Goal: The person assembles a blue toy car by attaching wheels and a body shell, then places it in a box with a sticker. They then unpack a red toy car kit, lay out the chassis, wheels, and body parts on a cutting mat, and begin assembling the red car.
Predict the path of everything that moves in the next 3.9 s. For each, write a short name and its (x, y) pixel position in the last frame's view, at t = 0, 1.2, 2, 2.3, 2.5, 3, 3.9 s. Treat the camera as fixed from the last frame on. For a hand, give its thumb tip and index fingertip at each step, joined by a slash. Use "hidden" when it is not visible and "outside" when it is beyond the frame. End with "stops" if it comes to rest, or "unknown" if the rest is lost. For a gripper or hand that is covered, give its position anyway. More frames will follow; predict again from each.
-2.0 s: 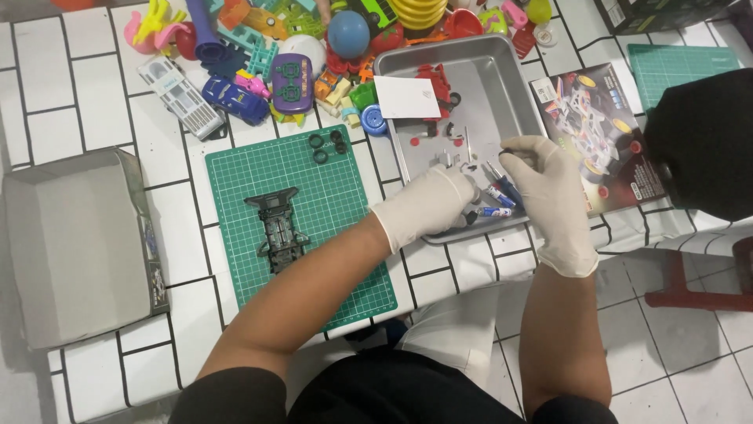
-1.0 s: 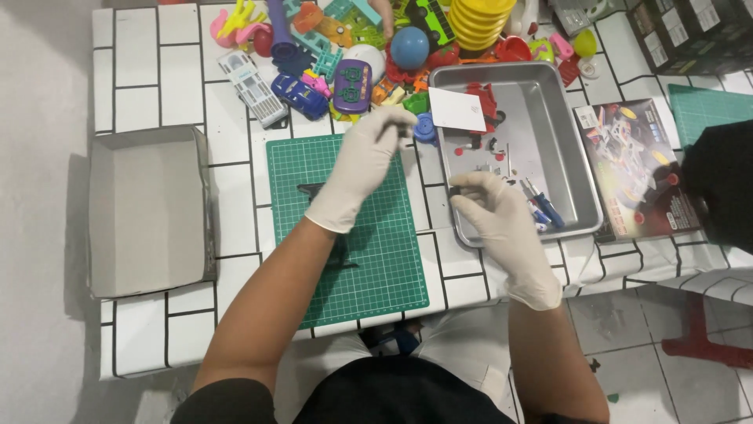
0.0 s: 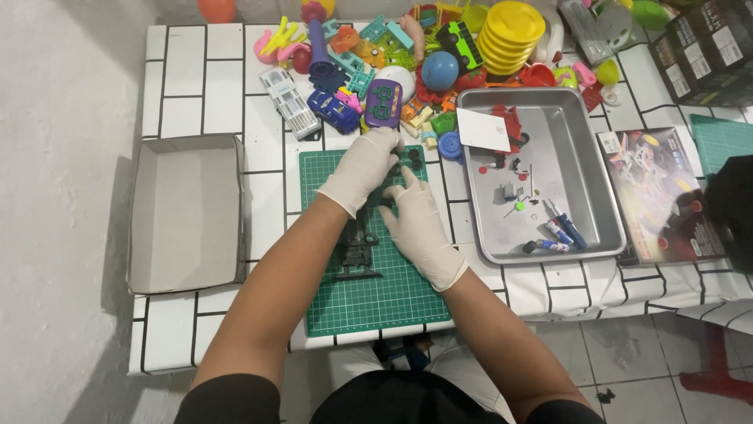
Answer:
small black tire: hidden (419, 165) (409, 168) (407, 166) hidden hidden (395, 167)
small black tire: hidden (408, 153) (401, 152) (397, 154) stops
left hand: (394, 160)/(400, 155) (402, 152)/(412, 144) (395, 155)/(406, 143) (392, 171)/(405, 150) (394, 170)/(407, 150) (419, 162)/(423, 140) (522, 137)/(526, 138)
right hand: (384, 208)/(388, 198) (421, 173)/(423, 156) (411, 178)/(410, 166) (410, 174)/(410, 167) (409, 171)/(410, 165) (432, 179)/(431, 165) (528, 250)/(525, 245)

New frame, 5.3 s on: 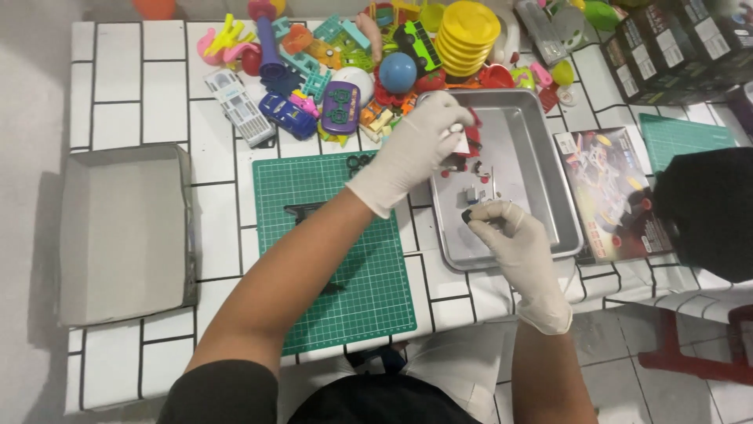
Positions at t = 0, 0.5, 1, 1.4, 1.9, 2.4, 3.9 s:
small black tire: (467, 216) (369, 191) hidden hidden hidden hidden (345, 174)
left hand: (459, 134)/(471, 123) (340, 166)/(350, 151) (332, 164)/(345, 143) (332, 168)/(347, 150) (333, 165)/(345, 151) (332, 166)/(346, 149) (276, 180)/(271, 164)
right hand: (468, 224)/(475, 218) (371, 203)/(370, 184) (351, 187)/(343, 170) (347, 183)/(347, 176) (343, 179)/(347, 172) (353, 175)/(352, 164) (477, 150)/(480, 140)

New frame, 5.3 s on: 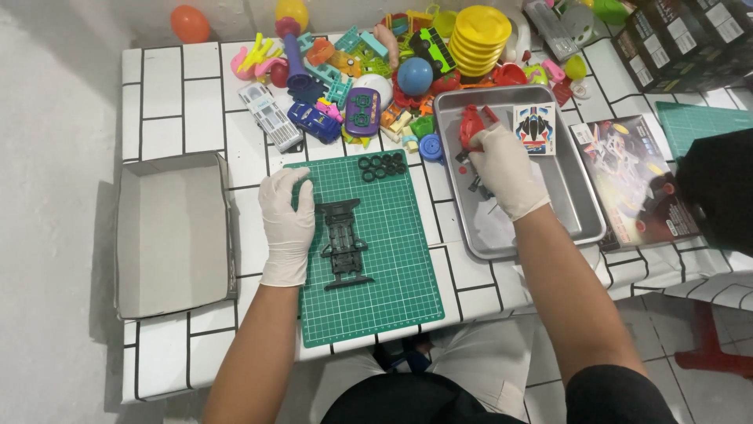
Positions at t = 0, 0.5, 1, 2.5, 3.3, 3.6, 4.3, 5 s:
red car body shell: (472, 127) (486, 129) (493, 136) (551, 177) (401, 231) (397, 232) (386, 230) (379, 227)
left hand: (306, 182)/(307, 173) (308, 182)/(309, 173) (310, 182)/(312, 176) (512, 185)/(502, 168) (398, 237)/(391, 212) (396, 249)/(383, 216) (387, 260)/(372, 217) (382, 259)/(366, 217)
right hand: (474, 159)/(472, 148) (498, 146)/(501, 143) (493, 151)/(501, 137) (543, 209)/(564, 203) (398, 273)/(416, 221) (402, 275)/(409, 226) (398, 263)/(402, 223) (393, 261)/(397, 220)

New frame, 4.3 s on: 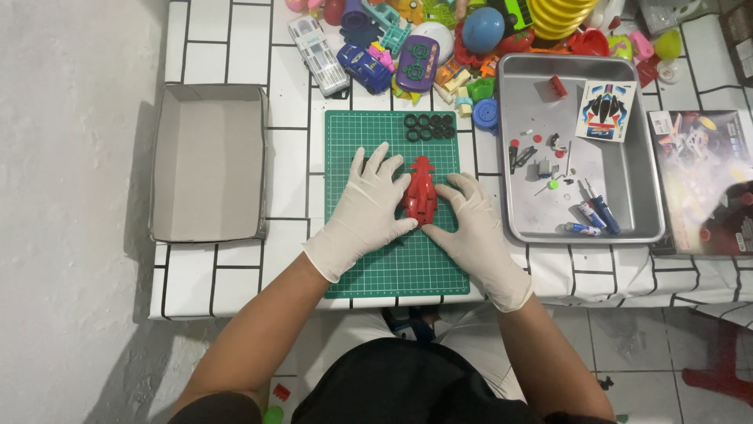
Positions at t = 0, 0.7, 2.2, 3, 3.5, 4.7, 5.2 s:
small red spoiler: (558, 86) (558, 86) (454, 177) (437, 179) stops
left hand: (418, 225)/(408, 178) (412, 222)/(402, 176) (388, 189)/(384, 161) (381, 188)/(382, 164) (382, 188)/(384, 166) (508, 126)/(510, 130) (503, 134)/(506, 134)
right hand: (427, 230)/(438, 189) (421, 226)/(432, 185) (464, 180)/(458, 178) (442, 190)/(439, 175) (448, 184)/(439, 165) (576, 162)/(558, 158) (580, 164)/(559, 158)

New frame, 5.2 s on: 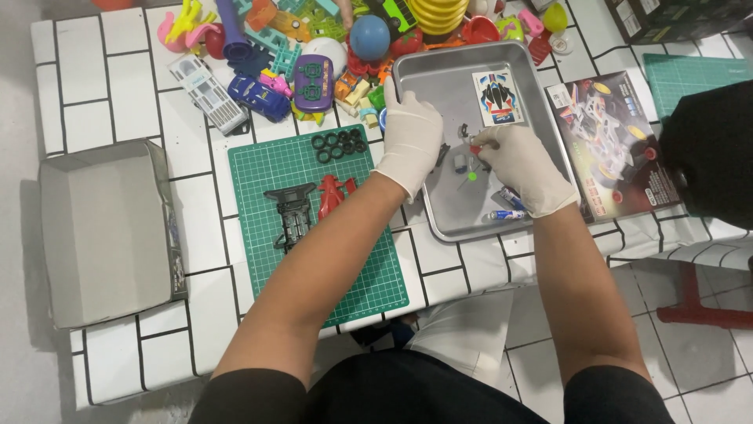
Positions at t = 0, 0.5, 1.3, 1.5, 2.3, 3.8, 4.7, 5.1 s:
small red roller: hidden hidden (310, 235) (300, 239) (287, 241) (294, 249) (286, 251) (284, 250)
small red rollers: (475, 148) (477, 158) (478, 160) (479, 158) (513, 151) (509, 189) stops
left hand: (414, 135)/(418, 133) (411, 135)/(407, 140) (307, 240)/(305, 240) (298, 243)/(297, 243) (287, 245)/(285, 244) (297, 252)/(294, 252) (289, 254)/(287, 253) (288, 254)/(286, 253)
right hand: (489, 152)/(471, 148) (487, 159)/(478, 152) (486, 167)/(477, 153) (484, 166)/(476, 156) (509, 158)/(514, 142) (512, 196)/(506, 189) stops

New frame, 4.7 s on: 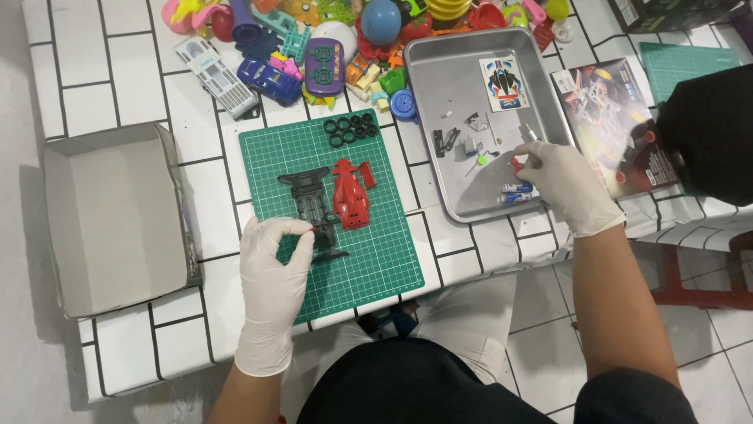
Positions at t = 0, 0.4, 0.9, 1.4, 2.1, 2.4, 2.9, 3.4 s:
small red roller: (313, 230) (311, 228) (251, 227) (257, 199) (256, 201) (264, 207) stops
small red rollers: (518, 167) (515, 170) (512, 168) (326, 192) (276, 195) (276, 200) (282, 194) (285, 196)
left hand: (311, 235)/(310, 233) (310, 235)/(309, 233) (253, 226)/(255, 229) (268, 195)/(265, 195) (271, 197)/(266, 195) (270, 198)/(265, 195) (276, 199)/(269, 192) (286, 203)/(277, 189)
right hand: (521, 180)/(514, 160) (520, 177)/(512, 166) (517, 173)/(511, 175) (326, 202)/(319, 196) (276, 196)/(272, 196) (268, 202)/(264, 204) (282, 194)/(277, 198) (352, 199)/(338, 180)

